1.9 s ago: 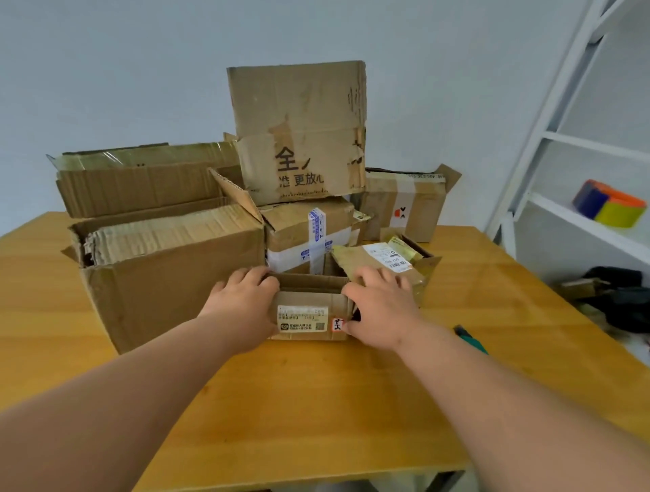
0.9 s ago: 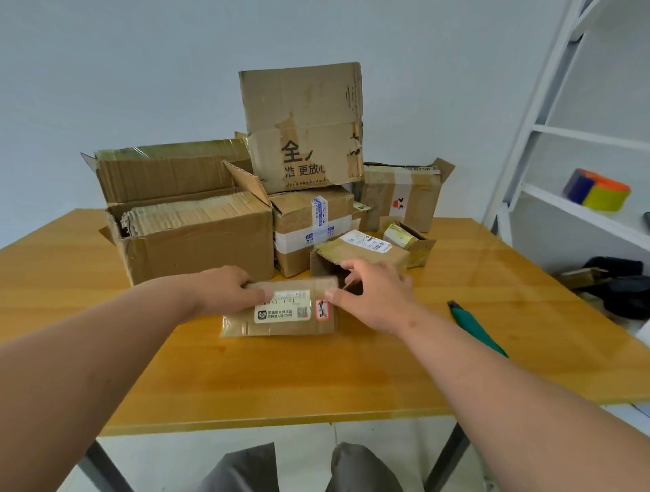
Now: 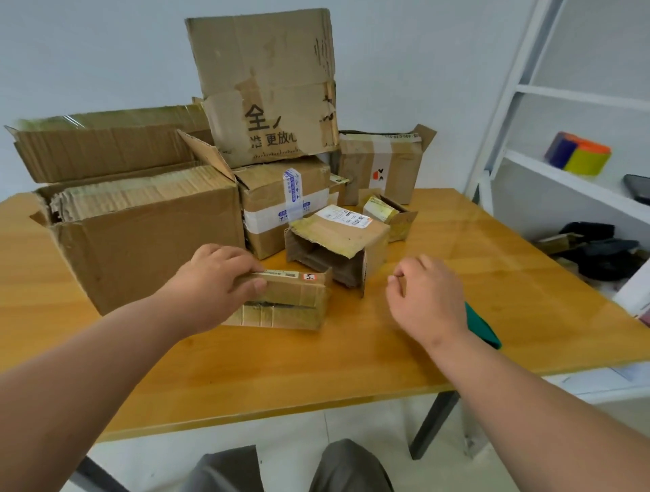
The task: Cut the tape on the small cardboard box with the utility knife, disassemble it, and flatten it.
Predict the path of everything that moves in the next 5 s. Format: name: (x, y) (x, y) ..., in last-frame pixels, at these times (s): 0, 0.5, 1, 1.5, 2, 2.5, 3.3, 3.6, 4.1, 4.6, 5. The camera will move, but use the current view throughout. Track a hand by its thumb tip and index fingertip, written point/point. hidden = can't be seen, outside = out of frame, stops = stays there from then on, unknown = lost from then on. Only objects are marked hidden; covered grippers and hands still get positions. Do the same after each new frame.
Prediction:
teal utility knife: (477, 325) (425, 309) (369, 322) (359, 318) (361, 323) (363, 328) (365, 330) (358, 325) (358, 332) (357, 345) (359, 329)
left hand: (264, 279)/(268, 269) (272, 294)/(280, 273) (282, 288)/(291, 269) stops
right hand: (391, 273)/(396, 279) (423, 305)/(430, 304) (366, 310)/(362, 310) (360, 305)/(358, 312) (352, 316)/(361, 325) (353, 320)/(361, 328) (359, 324)/(367, 334) (353, 319)/(359, 327) (352, 324)/(360, 333) (359, 340)/(361, 341) (352, 322)/(362, 329)

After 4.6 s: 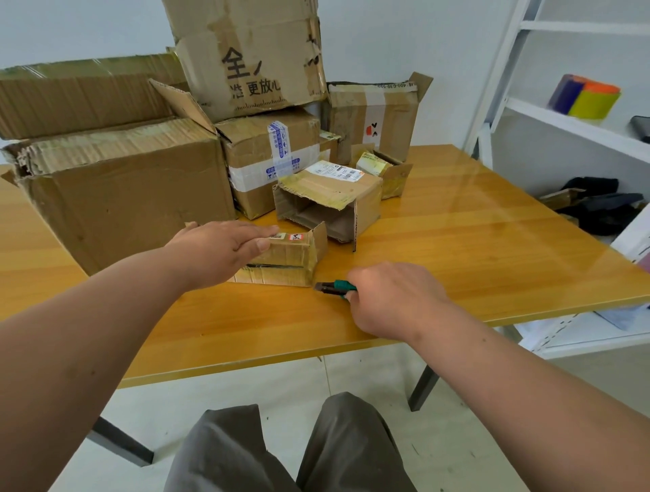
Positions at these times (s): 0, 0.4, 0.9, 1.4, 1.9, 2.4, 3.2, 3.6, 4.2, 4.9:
small narrow cardboard box with red sticker: (270, 258) (271, 257) (272, 259) (250, 253) (253, 255) (255, 255) (252, 255) (254, 254) (252, 251) (252, 257)
teal utility knife: (345, 289) (346, 273) (341, 280) (343, 288) (344, 299) (322, 290) (277, 300) (237, 337) (200, 375) (304, 311)
left hand: (267, 236)/(280, 226) (268, 235)/(280, 226) (268, 238)/(280, 226) (254, 234)/(253, 211) (248, 239)/(249, 229) (243, 240)/(250, 232) (245, 239)/(251, 234) (247, 239)/(249, 234) (235, 236)/(245, 234) (255, 268)/(259, 232)
right hand: (350, 290)/(352, 292) (343, 272)/(352, 278) (343, 284)/(344, 284) (350, 291)/(348, 289) (332, 270)/(327, 276) (319, 264)/(309, 269) (272, 272)/(267, 271) (245, 299)/(238, 293) (181, 341)/(179, 338) (294, 300)/(293, 315)

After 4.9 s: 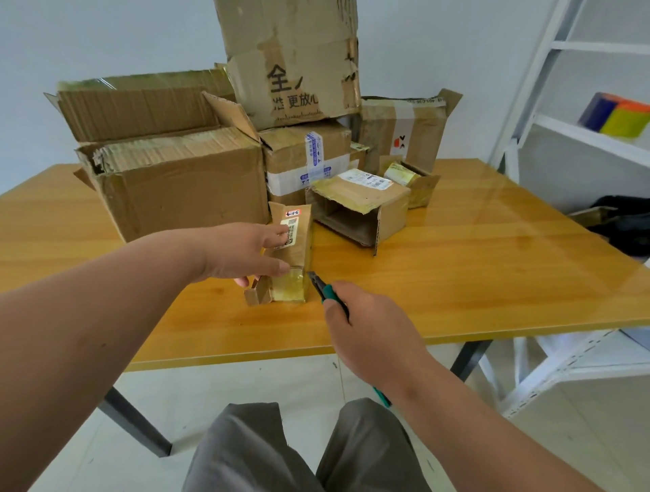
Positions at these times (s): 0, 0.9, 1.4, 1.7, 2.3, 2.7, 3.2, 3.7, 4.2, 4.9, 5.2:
small narrow cardboard box with red sticker: (288, 256) (295, 265) (298, 264) (299, 263) (299, 263) (299, 263) (298, 262) (298, 263) (285, 263) (275, 257) (275, 257)
teal utility knife: (338, 307) (345, 292) (346, 277) (347, 294) (347, 279) (340, 290) (342, 283) (342, 293) (352, 279) (348, 309) (349, 314)
left hand: (292, 266)/(294, 233) (308, 266)/(316, 231) (317, 260)/(324, 230) (316, 260)/(323, 230) (317, 259)/(324, 228) (316, 260)/(322, 229) (316, 260)/(323, 230) (316, 259)/(323, 231) (315, 253)/(311, 242) (300, 260)/(306, 222) (297, 263)/(305, 223)
right hand: (329, 296)/(327, 311) (338, 290)/(331, 279) (349, 280)/(346, 288) (356, 303)/(350, 303) (348, 282)/(349, 291) (352, 301)/(347, 305) (350, 293)/(350, 297) (359, 305)/(350, 307) (347, 284)/(346, 280) (314, 283)/(315, 284) (316, 291)/(320, 304)

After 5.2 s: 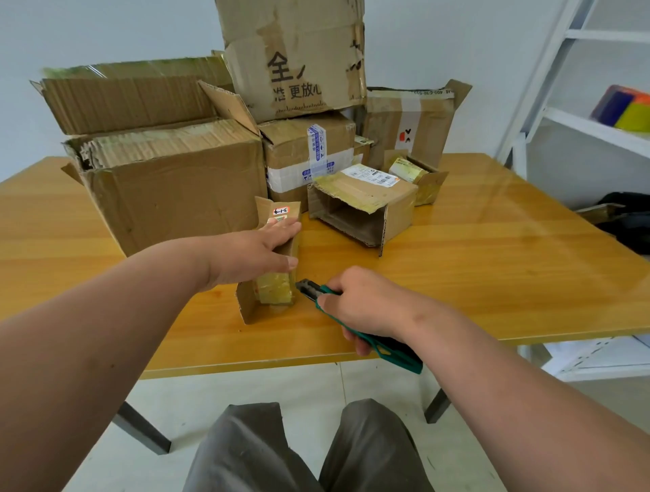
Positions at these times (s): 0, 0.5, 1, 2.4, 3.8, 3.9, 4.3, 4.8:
small narrow cardboard box with red sticker: (276, 259) (273, 258) (272, 256) (279, 258) (290, 274) (290, 278) (299, 287) (298, 285)
teal utility knife: (361, 330) (374, 324) (330, 335) (457, 308) stops
left hand: (301, 265)/(309, 222) (281, 265)/(308, 223) (264, 267)/(287, 231) (266, 263)/(272, 237) (261, 233)/(296, 201) (259, 234)/(294, 199) (256, 257)/(295, 215) (266, 240)/(284, 212)
right hand: (321, 295)/(324, 308) (336, 289)/(340, 305) (295, 296)/(300, 308) (353, 269)/(348, 234) (319, 228)/(351, 238) (330, 235)/(351, 244) (346, 252)/(354, 265) (339, 251)/(349, 263)

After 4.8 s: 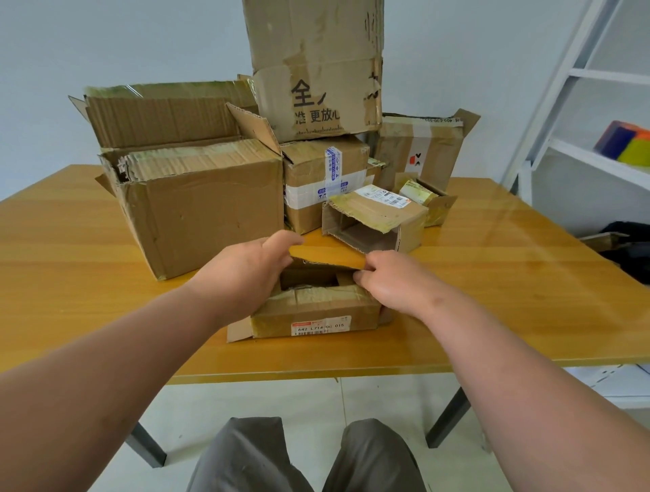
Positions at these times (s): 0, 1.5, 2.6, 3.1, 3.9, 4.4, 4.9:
small narrow cardboard box with red sticker: (313, 299) (315, 290) (313, 269) (316, 276) (316, 282) (315, 284) (285, 288)
left hand: (285, 254)/(303, 229) (286, 273)/(308, 239) (270, 248)/(270, 202) (257, 295)/(274, 207) (271, 299)/(280, 217) (250, 283)/(285, 222) (226, 282)/(247, 251)
right hand: (353, 268)/(363, 281) (351, 268)/(366, 271) (361, 268)/(365, 267) (357, 279)/(368, 276) (358, 289)/(368, 279) (373, 286)/(377, 283) (348, 310)/(337, 262)

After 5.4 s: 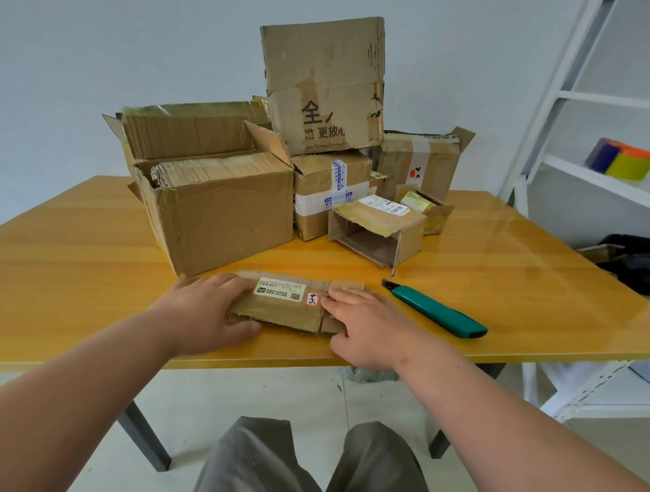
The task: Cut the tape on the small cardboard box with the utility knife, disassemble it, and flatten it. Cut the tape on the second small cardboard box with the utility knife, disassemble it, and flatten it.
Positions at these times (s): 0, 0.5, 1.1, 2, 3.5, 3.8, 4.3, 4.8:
small narrow cardboard box with red sticker: (289, 302) (294, 301) (295, 300) (296, 306) (507, 247) (484, 238) (492, 235) (492, 235)
small open cardboard box with white shipping label: (377, 231) (377, 231) (377, 231) (377, 231) (377, 231) (393, 216) (385, 224) (378, 224)
left hand: (265, 322)/(261, 284) (295, 313)/(288, 280) (301, 312)/(294, 277) (299, 314)/(291, 276) (444, 240)/(455, 205) (432, 240)/(428, 209) (384, 255)/(406, 212) (389, 191)/(376, 200)
right hand: (329, 330)/(318, 290) (317, 315)/(312, 286) (303, 310)/(300, 282) (317, 306)/(330, 276) (525, 262)/(527, 248) (496, 262)/(506, 240) (406, 255)/(422, 220) (404, 229)/(400, 217)

